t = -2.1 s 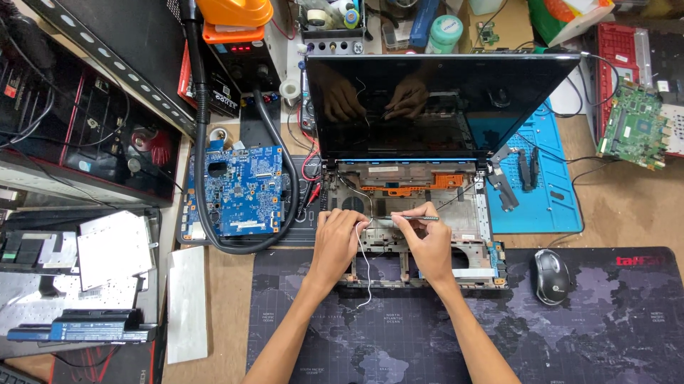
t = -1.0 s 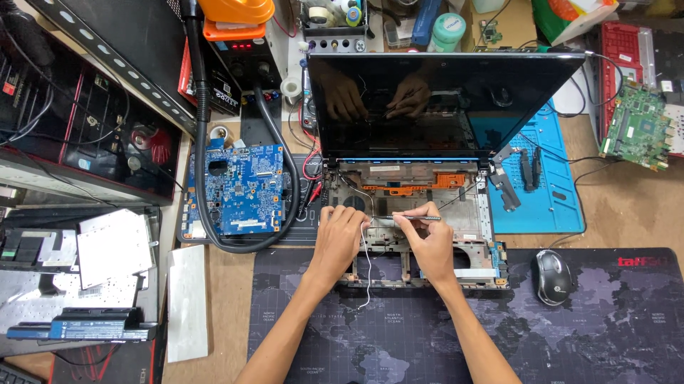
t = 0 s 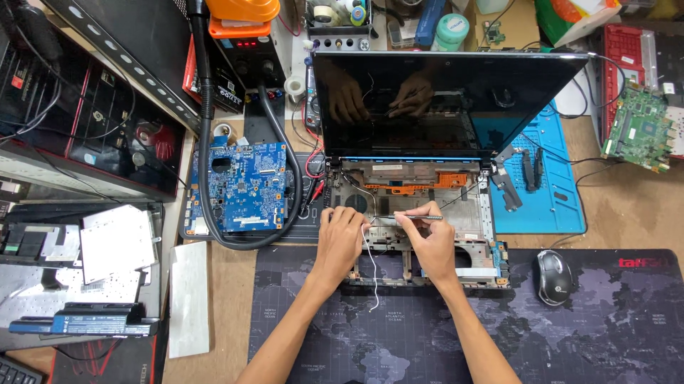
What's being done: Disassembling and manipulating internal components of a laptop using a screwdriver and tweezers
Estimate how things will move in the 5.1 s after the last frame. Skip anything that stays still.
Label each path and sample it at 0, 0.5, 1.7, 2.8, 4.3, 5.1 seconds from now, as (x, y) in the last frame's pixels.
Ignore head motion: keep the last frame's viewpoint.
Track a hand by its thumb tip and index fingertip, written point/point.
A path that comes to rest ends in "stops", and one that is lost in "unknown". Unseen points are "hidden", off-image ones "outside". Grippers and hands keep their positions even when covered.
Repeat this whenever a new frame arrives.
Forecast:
metal tweezers: (413, 217) (412, 217) (406, 235) (400, 244) (399, 243) (387, 249)
left hand: (369, 225)/(364, 228) (362, 228)/(358, 230) (359, 239)/(361, 235) (356, 242)/(363, 231) (358, 236)/(356, 237) (362, 240)/(361, 233)
right hand: (396, 216)/(405, 217) (395, 218)/(404, 218) (388, 238)/(398, 237) (386, 243)/(393, 245) (384, 242)/(391, 244) (377, 264)/(382, 255)

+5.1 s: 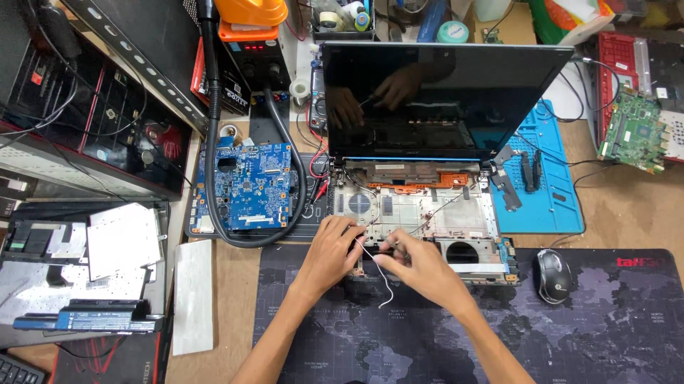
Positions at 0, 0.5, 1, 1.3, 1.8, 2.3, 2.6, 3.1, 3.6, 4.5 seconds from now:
metal tweezers: (389, 246) (405, 254) (398, 222) (381, 217) (376, 212) (372, 216) (374, 222) (378, 219) (380, 217) (399, 190)
thin white wire: (375, 261) (377, 256) (376, 238) (360, 227) (355, 223) (356, 212) (358, 224) (363, 230) (358, 226) (364, 223)
left hand: (364, 239)/(364, 231) (366, 235)/(364, 228) (359, 232)/(364, 224) (352, 232)/(362, 208) (350, 231)/(361, 205) (341, 235)/(361, 197) (338, 231)/(357, 201) (356, 237)/(361, 229) (364, 244)/(367, 239) (284, 236)/(297, 226)
right hand: (379, 261)/(384, 253) (382, 277)/(382, 275) (383, 246)/(387, 243) (371, 230)/(373, 226) (365, 225)/(364, 221) (370, 223)/(368, 224) (373, 228)/(369, 230) (367, 226)/(371, 220) (368, 226)/(377, 224) (386, 191)/(396, 205)

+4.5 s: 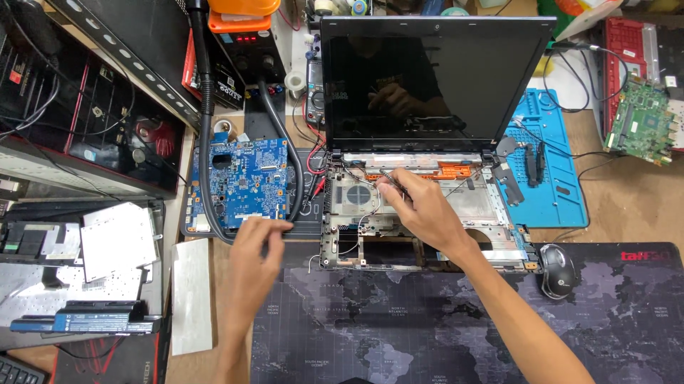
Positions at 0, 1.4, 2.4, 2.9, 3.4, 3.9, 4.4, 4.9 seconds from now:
thin white wire: (360, 222) (362, 228) (363, 224) (368, 217) (361, 228) (352, 236) stops
left hand: (279, 235)/(292, 225) (350, 243)/(363, 231) (349, 243)/(362, 233) (357, 227)/(358, 232) (359, 211)/(373, 205) (352, 207)/(364, 194) (356, 210)/(364, 190) (355, 207)/(363, 187)
right hand: (383, 188)/(393, 202) (390, 238)/(378, 231) (396, 221)/(387, 215) (396, 223)/(379, 215) (396, 223)/(380, 213) (396, 223)/(381, 205) (384, 212)/(375, 202) (385, 215)/(375, 209)

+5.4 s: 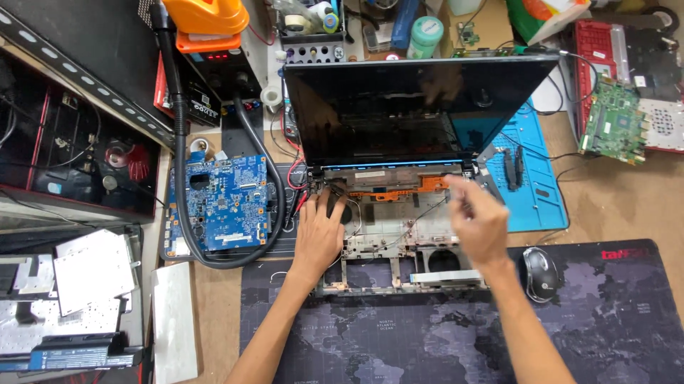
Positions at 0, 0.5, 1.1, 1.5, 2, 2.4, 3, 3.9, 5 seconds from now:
open disassembled laptop: (393, 176) (393, 176) (392, 183) (376, 183) (376, 184) (377, 181) (371, 178) stops
metal tweezers: hidden (465, 105) (480, 142) (459, 137) (476, 142) (547, 138) (546, 148) (501, 181) (498, 180)
left hand: (335, 221)/(344, 197) (330, 218)/(337, 205) (317, 248)/(321, 230) (292, 246)/(300, 231) (374, 243)/(373, 233) (436, 210)/(430, 196) (447, 193)/(445, 184) (434, 181)/(438, 178) (440, 182)/(444, 183)
right hand: (457, 199)/(444, 183) (442, 101)/(468, 45) (452, 126)/(464, 121) (429, 123)/(440, 114) (454, 122)/(463, 109) (527, 112)/(537, 99) (523, 147)/(522, 143) (498, 176)/(504, 177) (499, 175)/(506, 178)

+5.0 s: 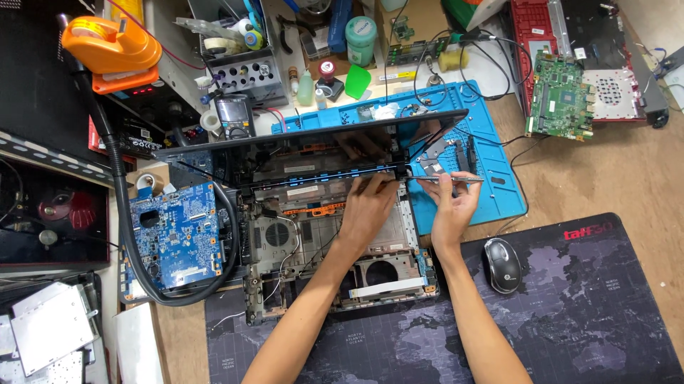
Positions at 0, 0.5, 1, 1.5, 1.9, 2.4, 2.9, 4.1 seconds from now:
metal tweezers: (447, 178) (442, 180) (441, 181) (439, 181) (439, 182) (441, 181) (433, 185) (423, 187)
left hand: (393, 186)/(397, 187) (393, 188)/(395, 193) (394, 195)/(393, 194) (384, 190)/(386, 191) (393, 193)/(392, 196) (381, 197)/(385, 197) (379, 217)/(381, 218) (374, 213)/(375, 218)
right hand: (446, 174)/(455, 175) (438, 176)/(446, 177) (437, 178)/(444, 180) (435, 179)/(442, 181) (434, 178)/(441, 182) (436, 177)/(442, 181) (429, 183)/(432, 184) (423, 186)/(421, 185)

